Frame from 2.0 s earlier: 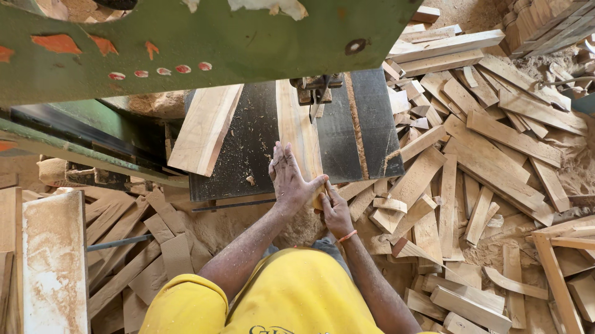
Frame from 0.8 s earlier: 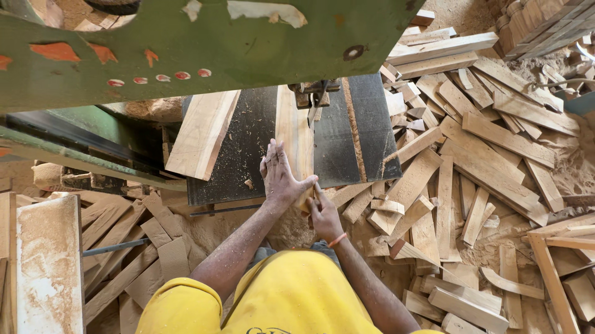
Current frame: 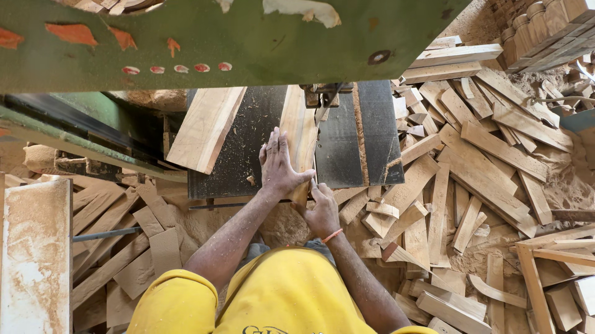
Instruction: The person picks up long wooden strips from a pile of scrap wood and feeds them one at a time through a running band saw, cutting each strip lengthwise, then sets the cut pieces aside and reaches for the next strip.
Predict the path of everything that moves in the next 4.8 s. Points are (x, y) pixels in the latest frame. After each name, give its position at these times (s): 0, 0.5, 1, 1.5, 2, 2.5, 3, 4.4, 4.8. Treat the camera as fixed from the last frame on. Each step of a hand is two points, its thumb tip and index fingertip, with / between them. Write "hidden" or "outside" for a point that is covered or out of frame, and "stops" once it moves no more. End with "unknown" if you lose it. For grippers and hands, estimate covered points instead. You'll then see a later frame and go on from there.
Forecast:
curved wooden plank with grey streak: (298, 122) (301, 124) (301, 123) (300, 120) (299, 121) (294, 119) (296, 118) (295, 139) (293, 133)
left hand: (313, 174)/(281, 132) (317, 178)/(284, 137) (317, 176)/(286, 134) (311, 173)/(284, 130) (314, 169)/(286, 125) (317, 171)/(281, 136) (298, 156)/(273, 132) (240, 168)/(206, 145) (247, 172)/(223, 150)
right hand: (289, 203)/(309, 185) (296, 208)/(315, 186) (293, 205)/(312, 187) (287, 203)/(309, 181) (289, 198)/(311, 174) (303, 206)/(316, 184) (321, 202)/(332, 177) (325, 220)/(355, 201) (332, 214)/(331, 206)

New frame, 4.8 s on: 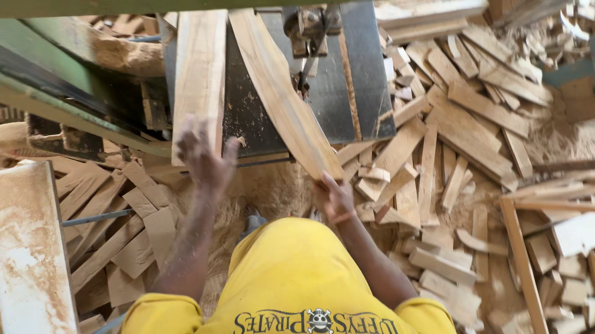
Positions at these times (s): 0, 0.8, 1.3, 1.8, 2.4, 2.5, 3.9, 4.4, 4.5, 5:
curved wooden plank with grey streak: (281, 96) (368, 149) (350, 169) (367, 145) (371, 109) (371, 109) (362, 138) (354, 155) (352, 158) (340, 165)
left hand: (237, 138)/(209, 116) (369, 146)/(369, 142) (345, 201)/(335, 207) (376, 136)/(366, 116) (374, 94)/(364, 81) (374, 93)/(364, 80) (365, 125)/(360, 109) (362, 137)/(360, 126) (361, 140)/(359, 129) (355, 150)/(354, 135)
right hand: (326, 175)/(324, 168) (380, 223)/(417, 183) (364, 242)/(391, 205) (404, 205)/(422, 170) (419, 156)/(428, 117) (419, 155)/(427, 116) (392, 200)/(411, 165) (371, 225)/(398, 194) (363, 228)/(393, 198) (334, 238)/(372, 216)

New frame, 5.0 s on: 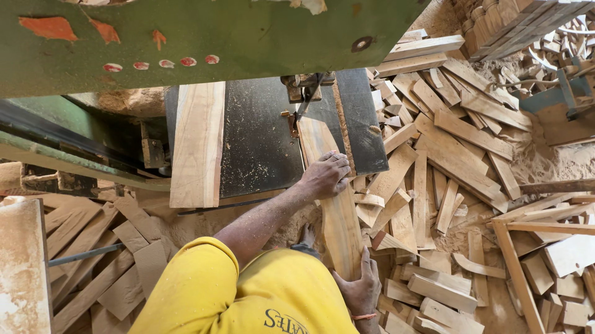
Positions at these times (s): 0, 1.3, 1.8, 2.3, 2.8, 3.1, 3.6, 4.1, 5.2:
curved wooden plank with grey streak: (335, 196) (320, 196) (315, 194) (315, 189) (316, 182) (316, 177) (317, 170) (320, 163) (321, 141)
left hand: (349, 181)/(347, 166) (336, 178)/(334, 171) (331, 177)/(331, 170) (331, 173)/(331, 167) (339, 213)/(342, 196) (342, 210)/(339, 197) (345, 202)/(340, 187) (347, 190)/(342, 176) (353, 160)/(346, 154)
right hand: (331, 270)/(368, 246) (307, 269)/(347, 245) (296, 269)/(339, 246) (295, 265)/(338, 242) (300, 258)/(339, 236) (304, 252)/(342, 230) (311, 245)/(347, 220) (318, 236)/(352, 210) (336, 210)/(362, 181)

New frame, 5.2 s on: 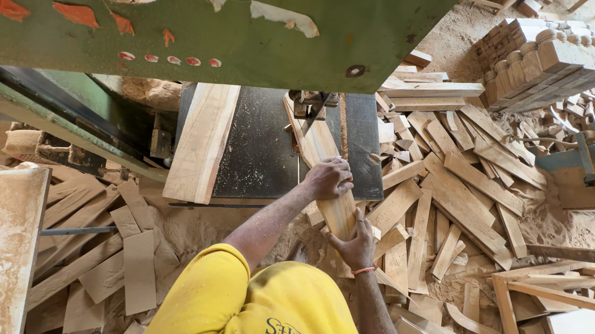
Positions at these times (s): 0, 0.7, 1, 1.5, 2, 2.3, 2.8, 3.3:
curved wooden plank with grey streak: (324, 162) (324, 165) (323, 170) (321, 162) (320, 155) (321, 153) (317, 151) (316, 149)
left hand: (352, 186)/(347, 180) (353, 190)/(347, 181) (351, 196)/(345, 187) (353, 184)/(346, 174) (354, 174)/(346, 167) (353, 169)/(346, 163) (351, 164)/(343, 160) (347, 157)/(340, 154)
right hand: (328, 234)/(359, 209) (332, 236)/(360, 211) (329, 244)/(357, 219) (335, 230)/(361, 205) (339, 222)/(363, 194) (341, 218)/(363, 191) (344, 212)/(365, 184) (341, 207)/(361, 177)

